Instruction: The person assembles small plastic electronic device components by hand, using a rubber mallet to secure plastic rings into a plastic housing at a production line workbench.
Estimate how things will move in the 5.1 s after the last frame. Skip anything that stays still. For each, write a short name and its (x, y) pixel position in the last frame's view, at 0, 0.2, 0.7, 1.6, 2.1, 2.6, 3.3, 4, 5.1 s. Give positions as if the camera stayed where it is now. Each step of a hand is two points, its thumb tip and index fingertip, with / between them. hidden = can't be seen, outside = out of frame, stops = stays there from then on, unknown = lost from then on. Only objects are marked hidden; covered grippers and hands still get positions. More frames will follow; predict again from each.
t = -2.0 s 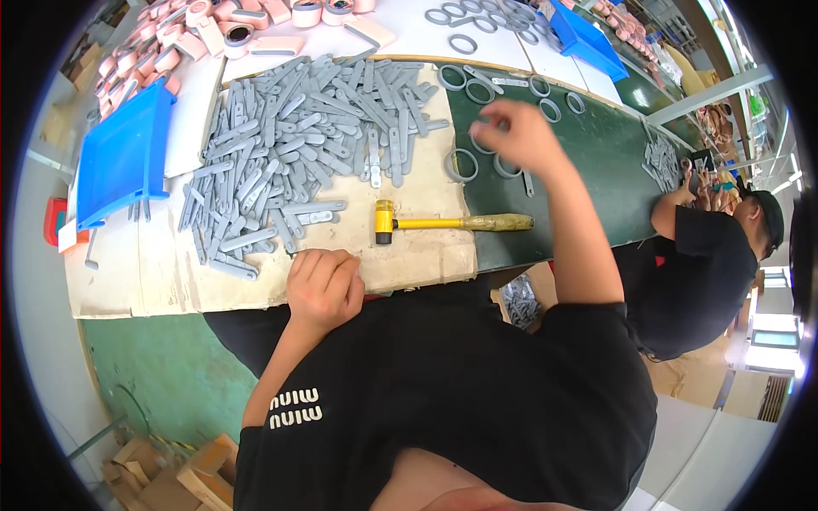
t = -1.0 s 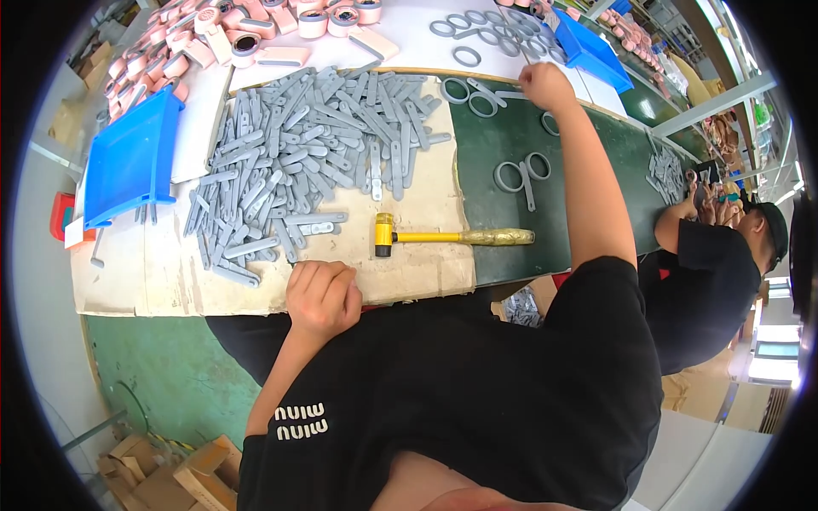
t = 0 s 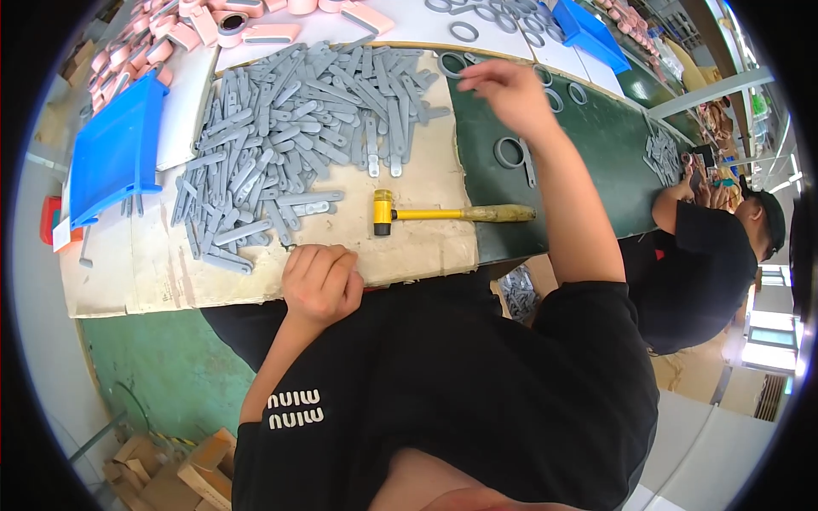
pair of gray plastic rings: (514, 152) (514, 152) (521, 137) (537, 42) hidden hidden hidden hidden hidden
gray plastic strip: (528, 165) (528, 165) (528, 165) (528, 165) (545, 136) hidden hidden hidden hidden
right hand: (480, 93)/(466, 81) (523, 117)/(527, 107) (519, 131)/(520, 127) (526, 50)/(532, 54) (539, 148)/(544, 149) (504, 54)/(504, 56) (545, 71)/(543, 70) (477, 82)/(462, 64) (546, 95)/(542, 85)

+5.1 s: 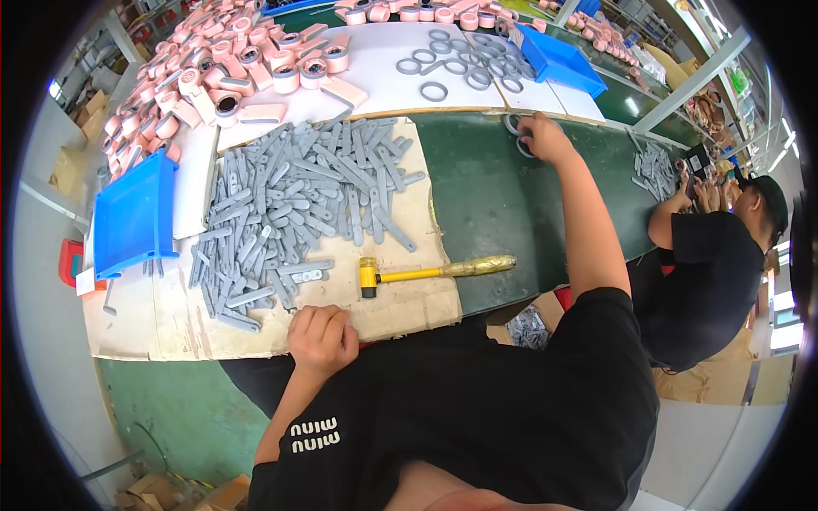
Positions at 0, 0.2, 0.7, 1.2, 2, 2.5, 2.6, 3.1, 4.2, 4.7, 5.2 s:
gray plastic ring: (514, 123) (512, 116) (496, 87) hidden hidden hidden hidden hidden hidden hidden hidden
gray plastic ring: (527, 146) (517, 132) (496, 124) (497, 125) hidden hidden hidden hidden hidden hidden hidden
gray plastic ring: (554, 130) (554, 130) (554, 130) (554, 130) (534, 125) hidden hidden hidden hidden hidden hidden
small bunch of gray plastic strips: (152, 267) (152, 267) (152, 267) (152, 267) (152, 267) (152, 267) (152, 267) (152, 267) (152, 267) (158, 270) (161, 307)
left hand: (341, 322)/(344, 315) (342, 322)/(344, 314) (341, 323)/(342, 315) (341, 324)/(343, 315) (339, 321)/(342, 312) (341, 321)/(343, 312) (332, 326)/(335, 318) (295, 309)/(217, 296) (189, 294)/(179, 289) (167, 288)/(167, 288) (163, 319)/(161, 313)
right hand: (527, 137)/(521, 128) (517, 123)/(516, 119) (492, 81)/(492, 86) (491, 133)/(503, 134) (531, 129)/(534, 128) (510, 109)/(515, 102) (504, 109)/(508, 101) (507, 109)/(510, 100) (506, 109)/(515, 95) (514, 108)/(519, 97) (516, 105)/(521, 95)

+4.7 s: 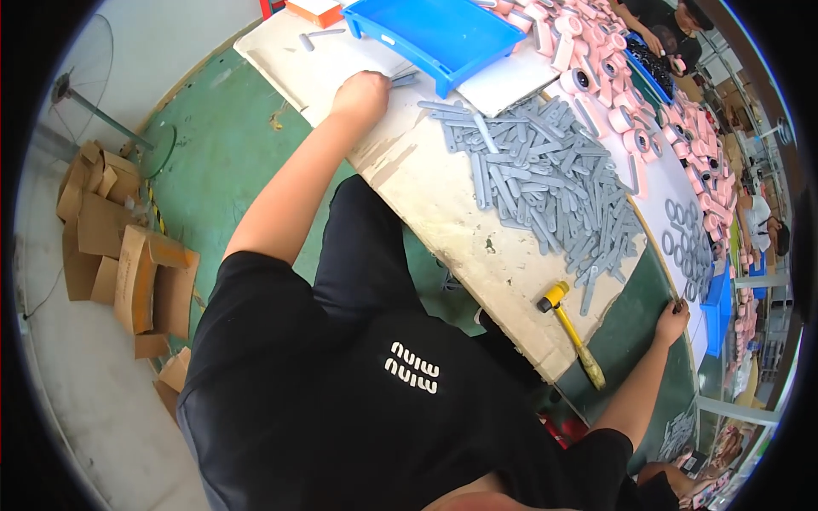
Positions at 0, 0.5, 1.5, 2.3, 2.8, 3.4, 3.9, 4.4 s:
small bunch of gray plastic strips: (401, 78) (377, 99) (500, 117) hidden hidden hidden hidden hidden
gray plastic strip: (305, 41) (305, 41) (305, 41) (314, 38) (316, 57) hidden hidden hidden
left hand: (385, 95)/(381, 95) (360, 106)/(361, 100) (534, 151)/(540, 124) (344, 40)/(331, 30) (309, 67)/(320, 59) (313, 66)/(323, 54) (303, 66)/(297, 64) (538, 146)/(539, 140)

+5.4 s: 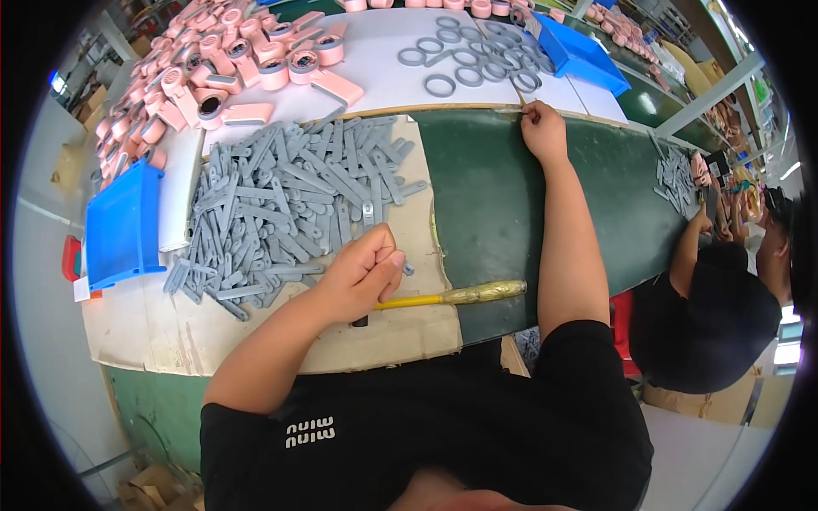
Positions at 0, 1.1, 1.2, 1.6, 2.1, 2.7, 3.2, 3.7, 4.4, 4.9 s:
left hand: (402, 259)/(382, 268) (408, 266)/(379, 271) (408, 267)/(370, 271) (384, 253)/(360, 296) (392, 241)/(377, 306) (397, 244)/(374, 302) (404, 254)/(373, 302) (403, 253)/(372, 302) (402, 251)/(370, 301) (349, 220)/(346, 288)

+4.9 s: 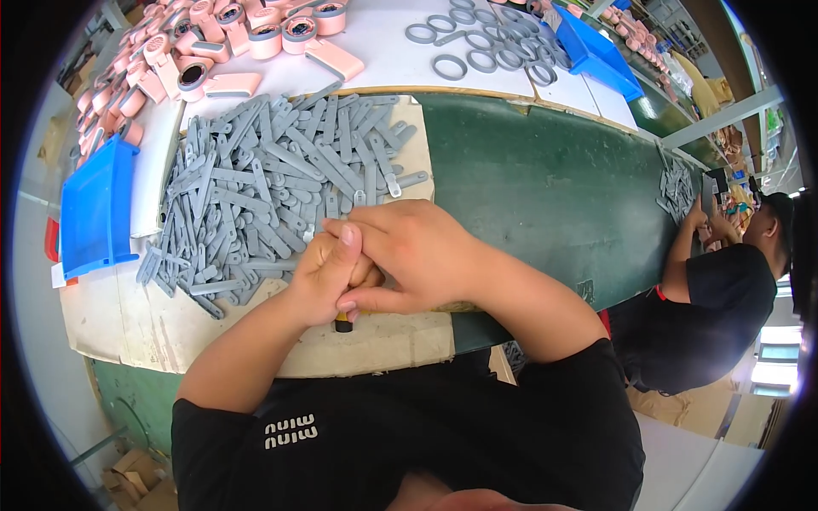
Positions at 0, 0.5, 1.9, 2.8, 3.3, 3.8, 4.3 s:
left hand: (339, 216)/(332, 291) (330, 224)/(335, 295) (365, 247)/(383, 295) stops
right hand: (352, 306)/(339, 233) (350, 297)/(365, 254) (352, 278)/(381, 252) stops

